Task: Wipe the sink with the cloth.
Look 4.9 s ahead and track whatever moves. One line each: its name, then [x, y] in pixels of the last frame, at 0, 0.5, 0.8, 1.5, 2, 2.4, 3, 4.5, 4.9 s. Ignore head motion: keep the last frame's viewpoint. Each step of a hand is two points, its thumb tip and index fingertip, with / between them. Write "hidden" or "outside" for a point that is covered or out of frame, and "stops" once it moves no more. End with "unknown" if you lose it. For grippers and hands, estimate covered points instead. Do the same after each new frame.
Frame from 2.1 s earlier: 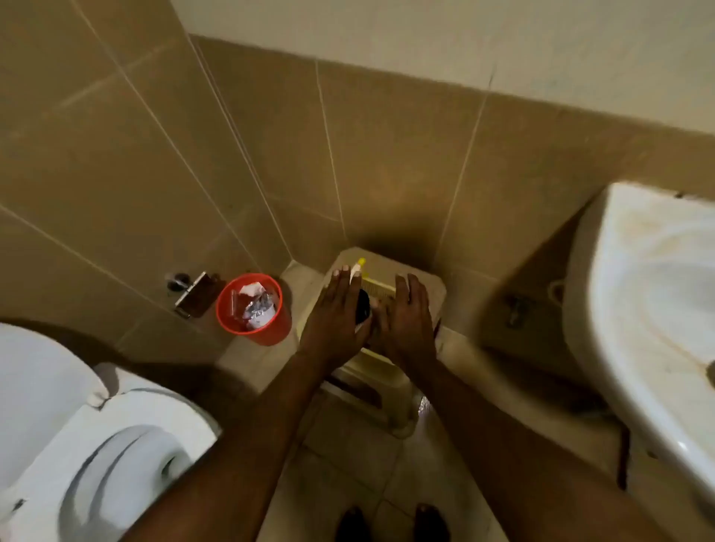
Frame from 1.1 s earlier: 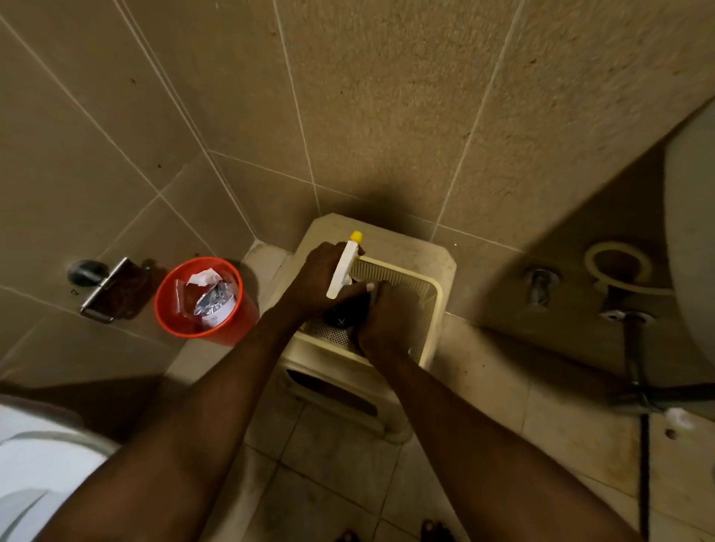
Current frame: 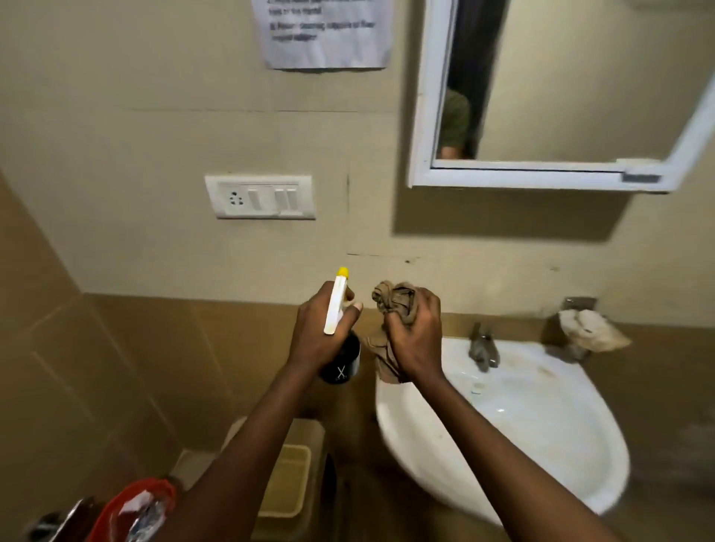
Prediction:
black spray bottle with white and yellow nozzle: [341, 358] [571, 467] [556, 445] [523, 418] [534, 411] [522, 418] [532, 412] [540, 440] [540, 444]
brown cloth: [392, 315] [656, 411] [641, 404] [520, 347] [580, 381] [516, 349] [567, 368] [588, 395] [591, 390]
left hand: [357, 303]/[351, 298] [582, 411]/[568, 412] [562, 394]/[544, 410] [527, 385]/[518, 393] [528, 375]/[523, 384] [516, 383]/[514, 390] [537, 383]/[530, 389] [565, 428]/[559, 427] [570, 433]/[552, 432]
right hand: [392, 312]/[396, 292] [621, 409]/[622, 395] [621, 412]/[623, 395] [506, 374]/[501, 349] [564, 387]/[558, 381] [492, 359]/[489, 339] [547, 368]/[534, 357] [577, 410]/[566, 401] [568, 396]/[561, 390]

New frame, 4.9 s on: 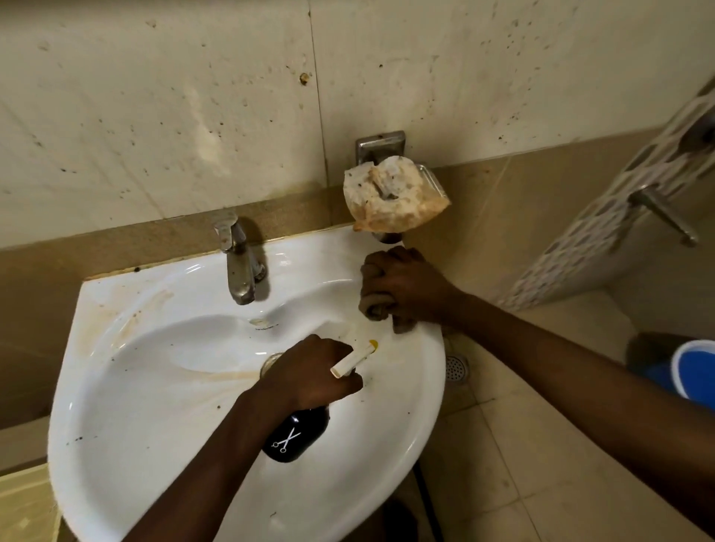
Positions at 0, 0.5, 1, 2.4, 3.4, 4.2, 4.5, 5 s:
black spray bottle with white and yellow nozzle: [297, 426] [297, 440] [286, 444] [279, 465] [283, 450] [279, 458] [256, 474] [265, 477]
brown cloth: [382, 305] [390, 302] [375, 304] [390, 290] [395, 363] [385, 295] [384, 352] [391, 365]
left hand: [358, 375]/[335, 380] [367, 395]/[347, 398] [351, 394]/[335, 396] [335, 404]/[308, 411] [339, 394]/[326, 401] [340, 414]/[320, 415] [324, 434]/[305, 439] [339, 436]/[327, 430]
right hand: [377, 301]/[370, 292] [390, 306]/[386, 289] [398, 319]/[382, 291] [375, 319]/[370, 309] [408, 364]/[405, 341] [370, 326]/[374, 325] [388, 351]/[385, 338] [412, 379]/[413, 355]

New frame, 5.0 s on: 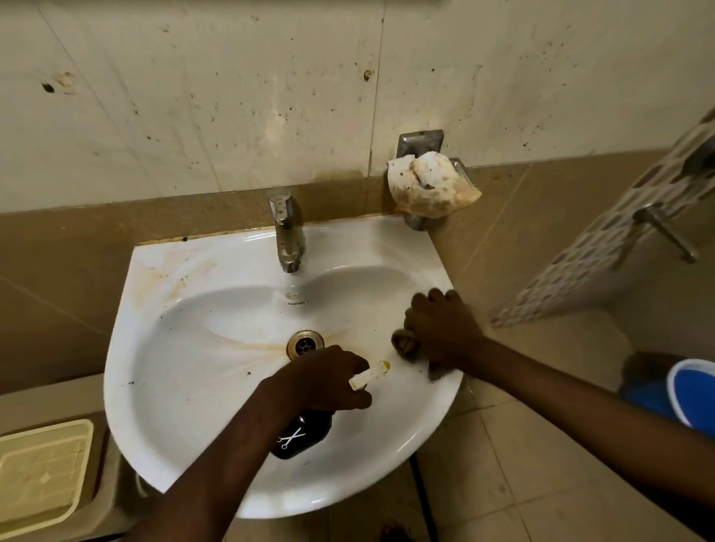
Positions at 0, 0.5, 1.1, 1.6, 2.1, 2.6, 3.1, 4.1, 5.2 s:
black spray bottle with white and yellow nozzle: [303, 426] [304, 438] [304, 439] [319, 457] [269, 490] [227, 454] [262, 434] [270, 421] [270, 426]
brown cloth: [412, 343] [408, 310] [419, 340] [419, 321] [410, 374] [401, 340] [409, 315] [419, 299] [432, 329]
left hand: [371, 394]/[358, 390] [373, 414]/[361, 410] [382, 412]/[368, 408] [398, 424]/[380, 414] [353, 459]/[340, 449] [310, 424]/[304, 411] [335, 394]/[328, 377] [335, 384]/[332, 373] [338, 397]/[337, 383]
right hand: [432, 358]/[434, 335] [417, 305]/[430, 308] [424, 363]/[432, 335] [436, 351]/[445, 326] [398, 386]/[427, 361] [415, 362]/[414, 330] [429, 332]/[420, 303] [419, 357]/[392, 318] [407, 376]/[400, 333]

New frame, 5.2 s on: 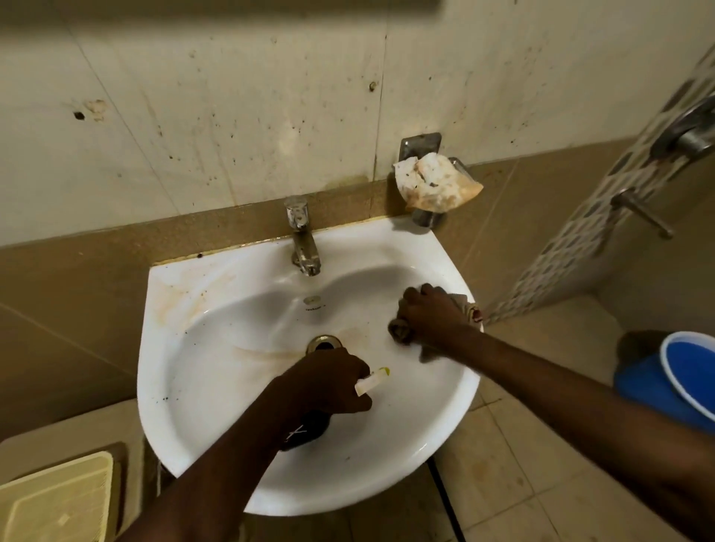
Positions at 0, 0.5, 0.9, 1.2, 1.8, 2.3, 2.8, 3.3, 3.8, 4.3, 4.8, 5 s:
black spray bottle with white and yellow nozzle: [307, 426] [290, 440] [284, 442] [278, 467] [208, 524] [140, 537] outside outside outside outside outside outside
brown cloth: [447, 318] [427, 333] [426, 349] [431, 331] [396, 412] [316, 455] [272, 480] [257, 476] [275, 478] [200, 458] [183, 438] [159, 371]
left hand: [371, 390]/[366, 378] [362, 399]/[351, 393] [358, 415]/[351, 407] [362, 446]/[345, 440] [302, 514]/[285, 510] [246, 513]/[230, 509] [154, 513]/[153, 497] [154, 494]/[154, 482] [137, 475]/[134, 469] [90, 412]/[47, 430] [85, 368]/[55, 372] [94, 361]/[83, 362]
right hand: [429, 366]/[416, 326] [434, 342]/[432, 320] [431, 353]/[438, 337] [446, 351]/[451, 332] [395, 429]/[420, 428] [299, 465]/[337, 449] [271, 519]/[259, 476] [253, 504]/[259, 473] [263, 519]/[260, 473] [185, 477]/[190, 451] [159, 447]/[185, 417] [145, 376]/[167, 363]

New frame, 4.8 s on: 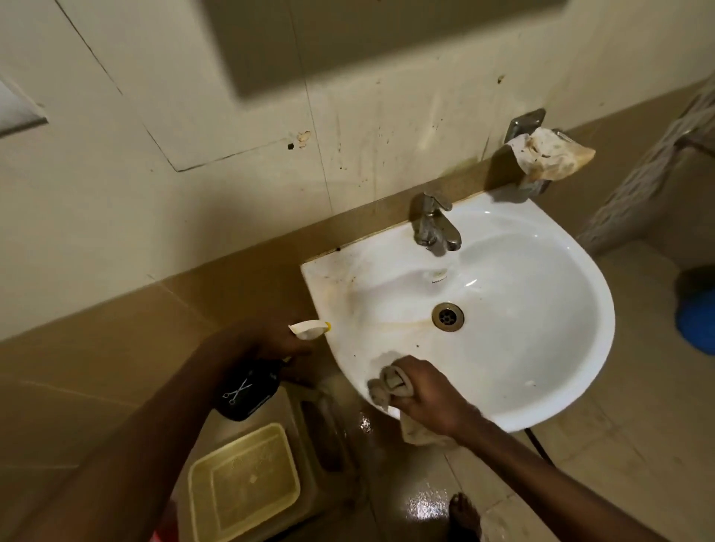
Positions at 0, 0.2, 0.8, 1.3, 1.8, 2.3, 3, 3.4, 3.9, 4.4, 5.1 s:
black spray bottle with white and yellow nozzle: [250, 384] [249, 376] [259, 334] [255, 320] [255, 325] [255, 321] [269, 292] [282, 278] [288, 276] [302, 268] [314, 252]
brown cloth: [395, 389] [351, 343] [332, 334] [317, 327] [358, 358] [355, 322] [348, 344] [346, 340] [349, 330] [363, 307] [365, 318]
left hand: [310, 346]/[302, 348] [312, 340]/[306, 341] [315, 294]/[307, 295] [314, 287]/[307, 290] [314, 287]/[307, 300] [313, 284]/[307, 287] [330, 270]/[320, 279] [345, 251]/[329, 257] [353, 258]/[335, 260] [363, 253]/[351, 256] [382, 251]/[367, 250]
right hand: [383, 396]/[386, 375] [344, 348]/[352, 337] [322, 342]/[338, 329] [326, 321]/[331, 324] [318, 324]/[327, 322] [317, 291]/[328, 286] [320, 298]/[324, 299] [318, 291]/[323, 295] [334, 276]/[341, 277] [359, 256]/[359, 262] [347, 275]/[358, 272]

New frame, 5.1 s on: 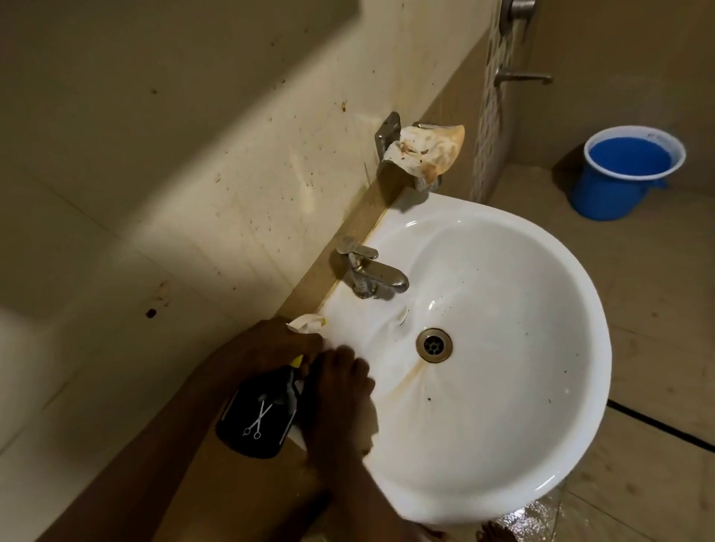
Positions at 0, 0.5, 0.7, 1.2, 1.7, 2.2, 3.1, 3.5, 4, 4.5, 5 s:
black spray bottle with white and yellow nozzle: [263, 402] [297, 377] [283, 395] [286, 401] [302, 411] [312, 459] [422, 522] outside outside outside [465, 425]
brown cloth: [364, 419] [373, 387] [378, 377] [372, 375] [395, 324] [350, 345] [335, 402] [436, 459] [386, 430] [530, 368] [491, 248]
left hand: [339, 345]/[320, 352] [349, 316]/[341, 328] [332, 330]/[324, 343] [344, 335]/[327, 350] [336, 337]/[328, 355] [336, 384]/[335, 402] [400, 440]/[408, 451] [450, 480]/[454, 489] [520, 481]/[531, 500] [553, 445]/[519, 447] [494, 328]/[487, 364]
right hand: [314, 386]/[324, 373] [315, 345]/[333, 328] [335, 333]/[342, 332] [315, 331]/[326, 330] [341, 331]/[341, 300] [345, 341]/[335, 330] [366, 399]/[323, 396] [426, 472]/[399, 459] [394, 433]/[375, 436] [542, 370]/[528, 376] [488, 294]/[478, 285]

